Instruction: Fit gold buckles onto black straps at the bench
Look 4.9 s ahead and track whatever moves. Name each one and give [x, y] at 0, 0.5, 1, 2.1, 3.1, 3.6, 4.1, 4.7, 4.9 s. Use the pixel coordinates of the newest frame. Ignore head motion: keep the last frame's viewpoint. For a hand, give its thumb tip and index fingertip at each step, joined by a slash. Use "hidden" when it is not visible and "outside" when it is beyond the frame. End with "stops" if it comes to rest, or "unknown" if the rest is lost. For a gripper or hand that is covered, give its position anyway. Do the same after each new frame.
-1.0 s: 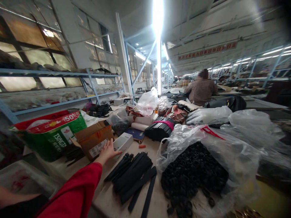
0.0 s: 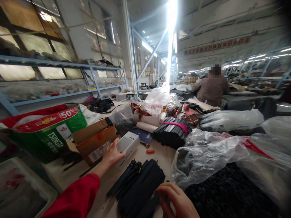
white phone box lid: [127, 147] [126, 144] [125, 148] [125, 147] [119, 150] [119, 152] [121, 151] [116, 135] [128, 127]
white phone box base: [128, 153] [127, 151] [127, 155] [123, 159] [123, 159] [122, 160] [124, 160] [125, 155] [125, 155]
left hand: [125, 152]/[119, 139] [123, 150]/[117, 138] [122, 150]/[117, 139] [121, 156]/[117, 140] [106, 157]/[112, 161] [103, 156]/[109, 162] [103, 154]/[108, 161] [101, 144]/[101, 142] [122, 140]/[116, 134]
right hand: [163, 199]/[156, 195] [149, 183]/[144, 180] [143, 180]/[140, 167] [134, 146]/[132, 146] [133, 135]/[132, 139] [134, 137]/[134, 142] [133, 135]/[133, 142] [138, 120]/[135, 125] [158, 126]/[153, 125]

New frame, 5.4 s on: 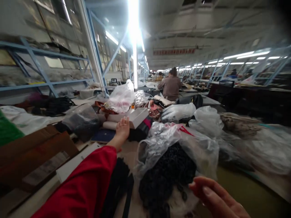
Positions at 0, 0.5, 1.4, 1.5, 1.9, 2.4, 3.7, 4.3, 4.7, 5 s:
black strap: [129, 195] outside outside outside outside outside outside outside outside outside
left hand: [130, 128]/[130, 120] outside/[125, 217] outside outside outside outside outside outside outside outside

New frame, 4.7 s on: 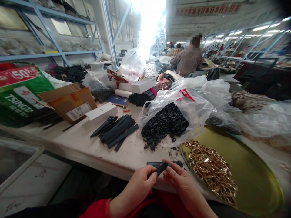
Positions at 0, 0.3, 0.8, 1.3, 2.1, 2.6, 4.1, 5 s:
black strap: [158, 170] [159, 179] [163, 165] [167, 168] [164, 169] [165, 171] [163, 179] [155, 158]
gold buckle: hidden hidden hidden hidden [172, 166] [165, 171] [156, 178] hidden
small black keeper loop: [165, 165] [164, 177] [168, 162] [173, 163] hidden hidden hidden hidden
left hand: [157, 175]/[161, 179] [157, 179]/[157, 188] [161, 170]/[162, 168] [166, 172]/[165, 177] [166, 172]/[168, 179] [165, 176]/[164, 180] [158, 183]/[154, 187] [156, 161]/[156, 164]
right hand: [167, 167]/[164, 161] [165, 176]/[160, 173] [169, 166]/[166, 166] [192, 150]/[192, 152] [173, 167]/[174, 166] [167, 170]/[165, 171] [162, 182]/[160, 181] [172, 140]/[170, 141]

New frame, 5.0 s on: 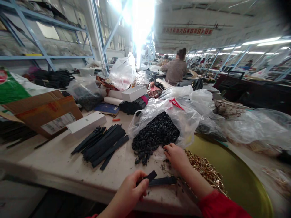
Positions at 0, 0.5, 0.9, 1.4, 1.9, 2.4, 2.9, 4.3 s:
black strap: [148, 179] [147, 179] [149, 196] [151, 198] [150, 210] outside outside [152, 181]
gold buckle: hidden hidden hidden hidden [153, 202] [164, 210] hidden hidden
small black keeper loop: [165, 149] [154, 172] [153, 191] [155, 191] hidden hidden hidden hidden
left hand: [149, 182]/[149, 186] [149, 177]/[146, 184] [150, 197]/[149, 204] [153, 196]/[156, 202] [151, 207]/[148, 197] outside/[155, 217] outside [109, 148]/[111, 146]
right hand: [165, 154]/[163, 154] [158, 174]/[157, 174] [156, 194]/[154, 187] [158, 196]/[154, 190] [162, 206]/[154, 203] [157, 208]/[165, 213] [158, 217]/outside [159, 158]/[156, 155]

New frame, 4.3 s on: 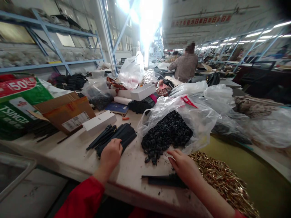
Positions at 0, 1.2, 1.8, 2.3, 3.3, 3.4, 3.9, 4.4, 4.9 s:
black strap: [124, 144] [170, 202] [169, 187] [173, 200] [172, 194] [171, 194] [171, 200] [174, 211] [173, 211]
gold buckle: hidden hidden hidden hidden [177, 181] [169, 190] [169, 201] [167, 211] [162, 204]
small black keeper loop: hidden [176, 192] [173, 181] [176, 192] hidden hidden hidden hidden hidden
left hand: [120, 145]/[121, 143] [166, 202]/[166, 211] [166, 192]/[168, 186] [168, 202]/[169, 207] [173, 193]/[174, 204] [172, 194]/[174, 204] [169, 204]/[167, 209] [171, 215]/outside [168, 212]/outside
right hand: [170, 157]/[166, 154] [178, 194]/[176, 191] [178, 180]/[177, 182] [202, 173]/[201, 169] [179, 184]/[175, 181] [175, 189]/[172, 188] [174, 197]/[169, 197] [175, 206]/[171, 211] [169, 207]/[170, 208]

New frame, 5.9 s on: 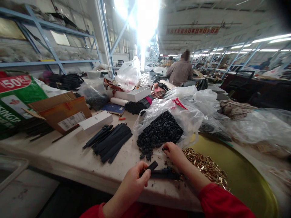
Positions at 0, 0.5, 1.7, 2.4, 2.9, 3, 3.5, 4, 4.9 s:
black strap: [150, 168] [152, 178] [155, 195] [158, 208] [160, 182] [158, 171] [150, 170] [154, 168] [154, 168]
black strap: hidden hidden hidden hidden hidden hidden hidden [160, 190] [143, 177]
gold buckle: hidden hidden [159, 193] [166, 191] [170, 190] hidden hidden hidden hidden
small black keeper loop: [163, 148] [159, 175] hidden hidden hidden hidden hidden hidden hidden
left hand: [150, 170]/[149, 174] [152, 180]/[154, 185] [157, 193]/[153, 193] [163, 215]/[163, 208] [161, 190]/[162, 170] [155, 173]/[156, 161] [119, 146]/[119, 147] [152, 194]/[157, 187] [147, 171]/[150, 165]
right hand: [165, 152]/[164, 150] [161, 175]/[163, 179] [163, 195]/[164, 197] [161, 205]/[159, 207] [163, 184]/[158, 177] [163, 173]/[160, 167] [157, 170]/[157, 157] [160, 176]/[161, 183] [168, 146]/[166, 146]

